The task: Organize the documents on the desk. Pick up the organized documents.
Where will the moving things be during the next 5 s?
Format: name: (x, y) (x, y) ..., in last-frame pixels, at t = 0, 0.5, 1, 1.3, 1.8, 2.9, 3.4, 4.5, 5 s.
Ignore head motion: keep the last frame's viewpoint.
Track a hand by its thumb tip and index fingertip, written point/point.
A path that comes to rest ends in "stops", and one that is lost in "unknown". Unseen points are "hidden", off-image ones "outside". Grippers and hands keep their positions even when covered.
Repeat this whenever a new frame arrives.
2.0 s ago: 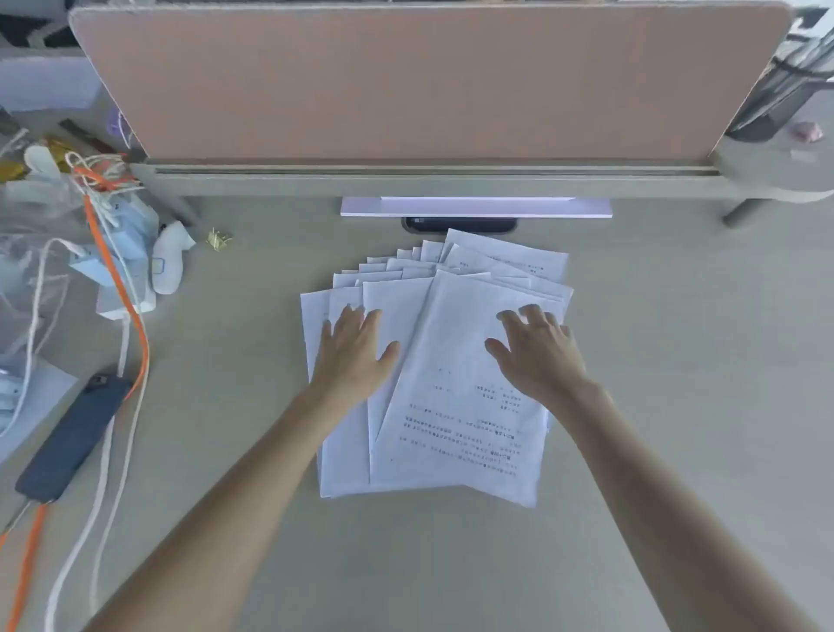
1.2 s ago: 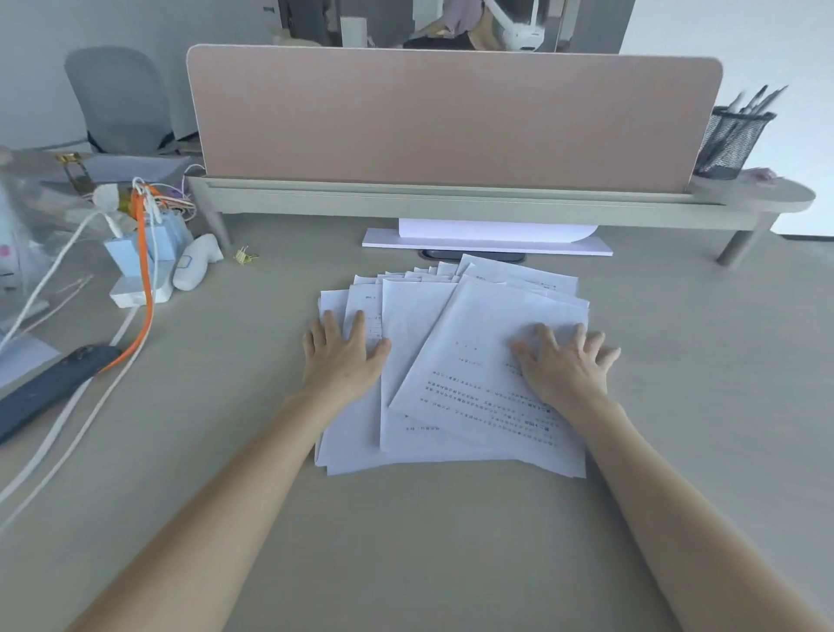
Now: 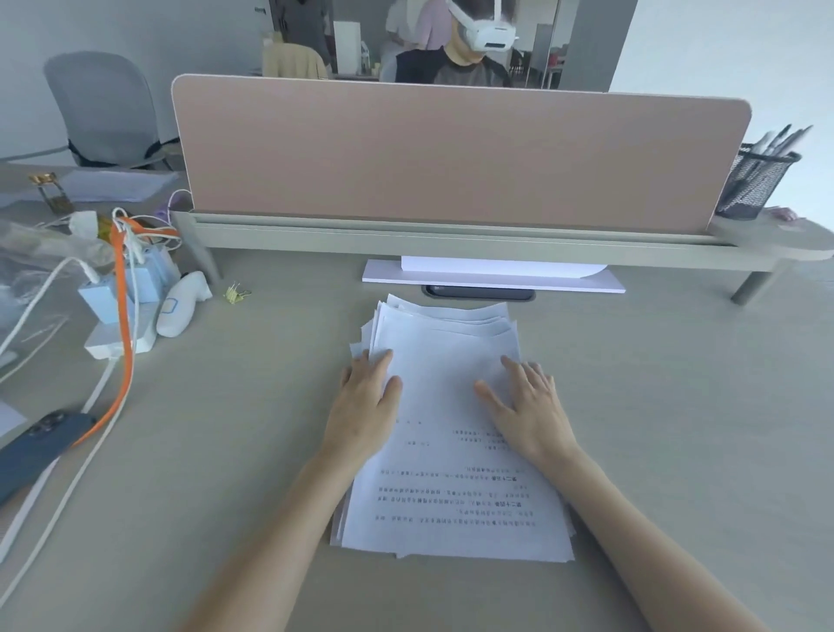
stack of printed white documents: (450, 433) (456, 436) (455, 432) (457, 421) (466, 323) (506, 333) (494, 335) (488, 313) (482, 299)
left hand: (390, 380)/(392, 362) (392, 385)/(385, 350) (382, 379)/(387, 348) (378, 370)/(352, 342) (408, 332)/(404, 318) (444, 294)/(437, 278) (436, 309)/(437, 297) (449, 344)/(441, 336) (444, 339)/(446, 345)
right hand: (481, 381)/(503, 358) (511, 383)/(523, 357) (513, 398)/(504, 388) (513, 395)/(504, 379) (539, 322)/(538, 297) (607, 221)/(688, 120) (597, 237)/(675, 142) (549, 334)/(547, 314) (535, 338)/(535, 336)

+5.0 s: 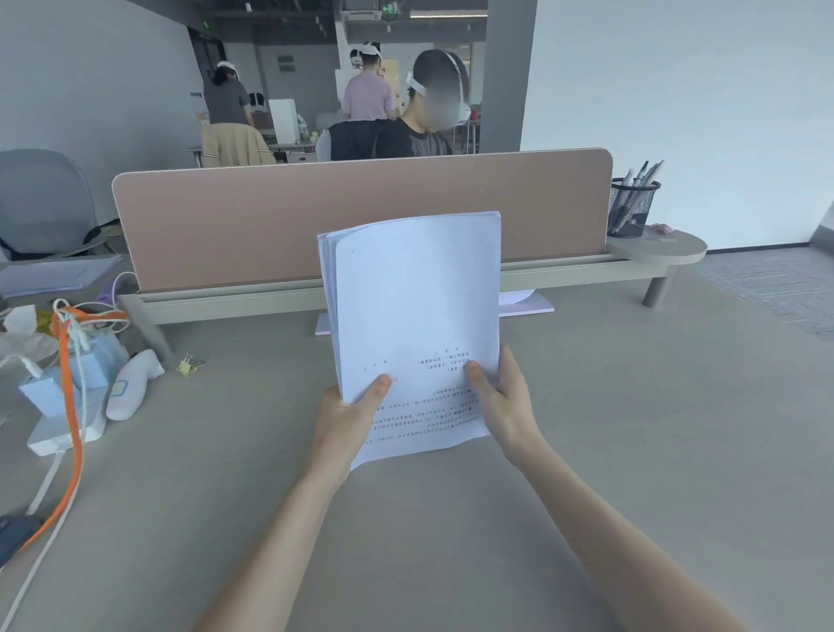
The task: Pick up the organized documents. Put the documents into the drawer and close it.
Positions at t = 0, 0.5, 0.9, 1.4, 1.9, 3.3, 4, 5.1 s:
stack of printed white documents: (417, 336) (446, 363) (522, 401) (756, 538) outside outside outside outside
left hand: (391, 377)/(393, 382) (422, 386)/(427, 393) (547, 478)/(539, 471) outside outside outside outside outside
right hand: (471, 363)/(472, 361) (515, 379)/(520, 392) (698, 480)/(680, 468) outside outside outside outside outside

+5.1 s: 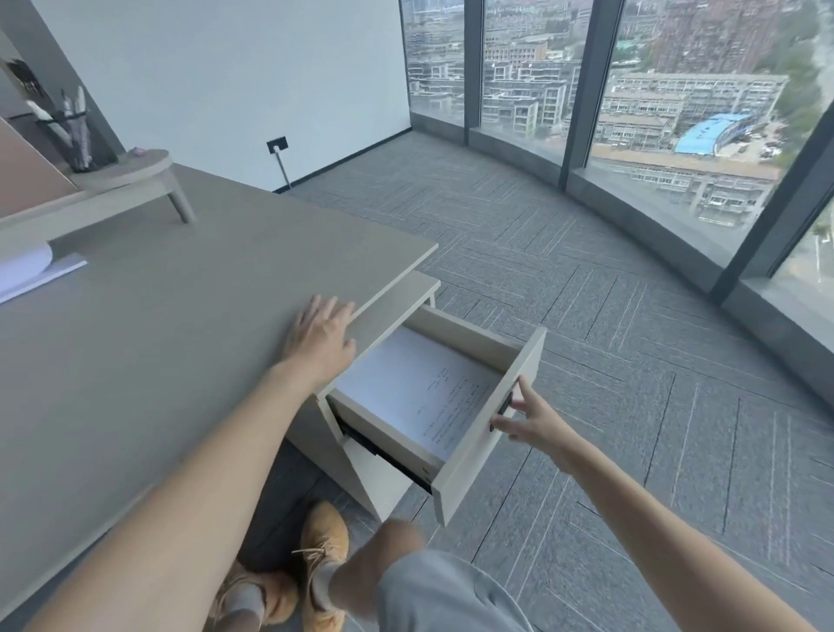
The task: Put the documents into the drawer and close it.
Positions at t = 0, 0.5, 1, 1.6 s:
light gray cabinet drawer: (437, 401) (400, 377) (381, 365) (378, 352)
left hand: (349, 339)/(348, 301) (333, 344)/(343, 289) stops
right hand: (489, 422)/(521, 374) (416, 380)/(447, 347) (379, 372)/(410, 346) (369, 365)/(407, 326)

